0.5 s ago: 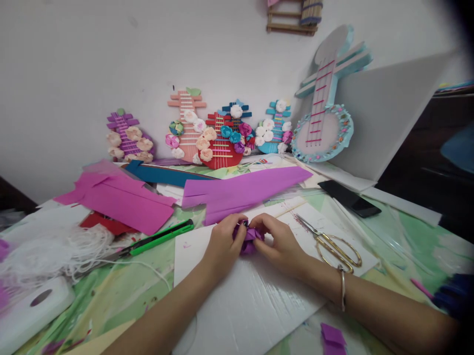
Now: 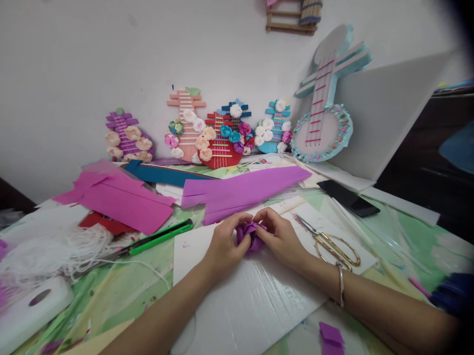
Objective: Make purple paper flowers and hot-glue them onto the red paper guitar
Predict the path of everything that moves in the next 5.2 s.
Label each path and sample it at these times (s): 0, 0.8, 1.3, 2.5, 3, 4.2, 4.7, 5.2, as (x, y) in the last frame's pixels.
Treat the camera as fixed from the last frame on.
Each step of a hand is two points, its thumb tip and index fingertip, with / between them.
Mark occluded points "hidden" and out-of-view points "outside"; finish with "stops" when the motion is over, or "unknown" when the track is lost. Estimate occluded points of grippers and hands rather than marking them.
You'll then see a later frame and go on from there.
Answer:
left hand: (247, 234)/(255, 219) (245, 232)/(247, 227) (245, 231)/(252, 230) (247, 232)/(257, 236) (246, 232)/(254, 230) stops
right hand: (256, 227)/(254, 224) (259, 228)/(255, 228) (262, 229)/(255, 225) (261, 228)/(256, 228) (260, 228)/(256, 228) (262, 229)/(260, 237) (259, 228)/(253, 233) (257, 228)/(251, 228)

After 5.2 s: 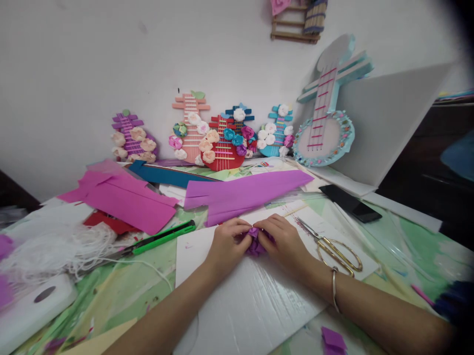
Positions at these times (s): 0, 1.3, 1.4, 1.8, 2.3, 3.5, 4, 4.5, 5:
left hand: (249, 234)/(259, 232) (247, 237)/(254, 232) (246, 237)/(252, 233) (248, 237)/(253, 234) (251, 241)/(257, 231) (256, 242)/(258, 234) (257, 238)/(255, 232) (254, 233)/(254, 230) (252, 231)/(255, 228)

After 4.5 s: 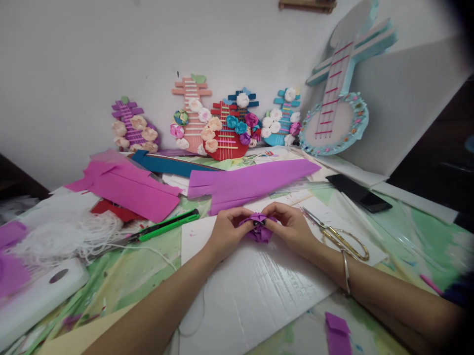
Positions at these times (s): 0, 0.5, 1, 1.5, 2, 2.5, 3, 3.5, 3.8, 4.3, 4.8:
left hand: (259, 222)/(259, 218) (257, 219)/(260, 217) (251, 218)/(255, 219) (254, 221)/(258, 222) (249, 222)/(253, 211) (256, 222)/(260, 217) (251, 219)/(255, 217) (255, 224)/(255, 219) (254, 225)/(257, 220) (256, 225)/(257, 220) (255, 220)/(253, 214)
right hand: (263, 220)/(261, 218) (267, 218)/(265, 219) (268, 221)/(264, 225) (266, 224)/(258, 225) (268, 216)/(263, 203) (263, 224)/(257, 210) (261, 224)/(258, 217) (262, 221)/(259, 218) stops

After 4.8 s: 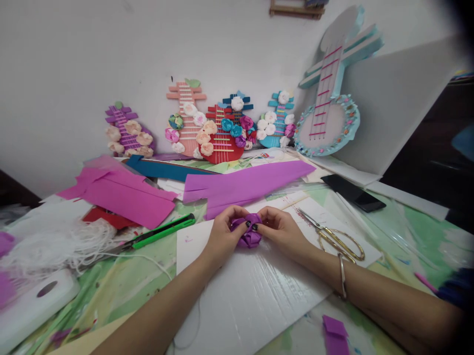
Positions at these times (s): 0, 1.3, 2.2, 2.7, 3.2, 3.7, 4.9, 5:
purple paper flower: (248, 231) (253, 233) (252, 225) (250, 229) (252, 230) (253, 239) stops
left hand: (250, 223)/(249, 218) (251, 229)/(251, 216) (249, 223)/(251, 213) (247, 225)/(249, 214) (248, 224)/(251, 219) (252, 231)/(255, 226) (253, 226)/(252, 218) (256, 227)/(252, 217)
right hand: (254, 227)/(256, 224) (263, 224)/(258, 226) (259, 224)/(254, 210) (262, 227)/(251, 215) (265, 227)/(260, 222) (262, 228)/(258, 221) (258, 225)/(255, 222) (259, 225)/(255, 222)

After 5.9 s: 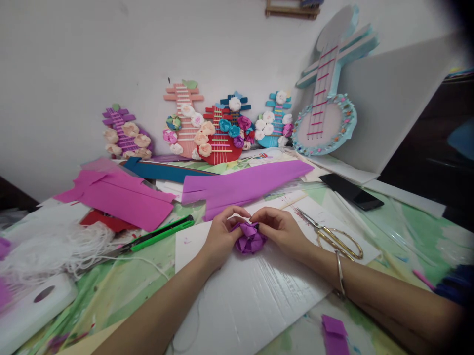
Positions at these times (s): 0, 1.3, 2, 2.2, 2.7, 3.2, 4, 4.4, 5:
left hand: (252, 228)/(248, 218) (252, 234)/(253, 236) (254, 233)/(251, 233) (252, 235)/(252, 236) (254, 232)/(251, 233) (256, 230)/(244, 220) (252, 225)/(243, 217) (255, 226)/(244, 218) (252, 227)/(250, 224)

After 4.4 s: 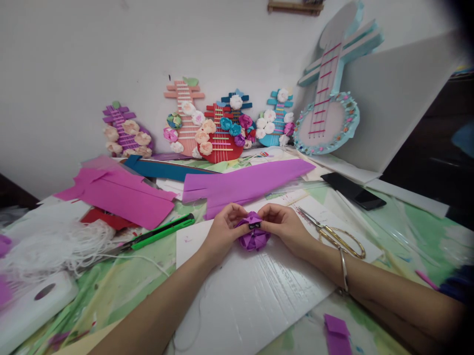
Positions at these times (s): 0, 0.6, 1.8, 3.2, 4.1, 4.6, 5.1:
left hand: (257, 225)/(246, 217) (254, 225)/(252, 223) (246, 225)/(248, 212) (249, 226)/(248, 224) (247, 226)/(254, 230) (248, 230)/(260, 237) (240, 221)/(248, 227)
right hand: (256, 224)/(259, 220) (259, 225)/(260, 224) (258, 230)/(254, 209) (263, 220)/(258, 214) (260, 221)/(258, 229) (261, 221)/(254, 220) (263, 217)/(257, 223)

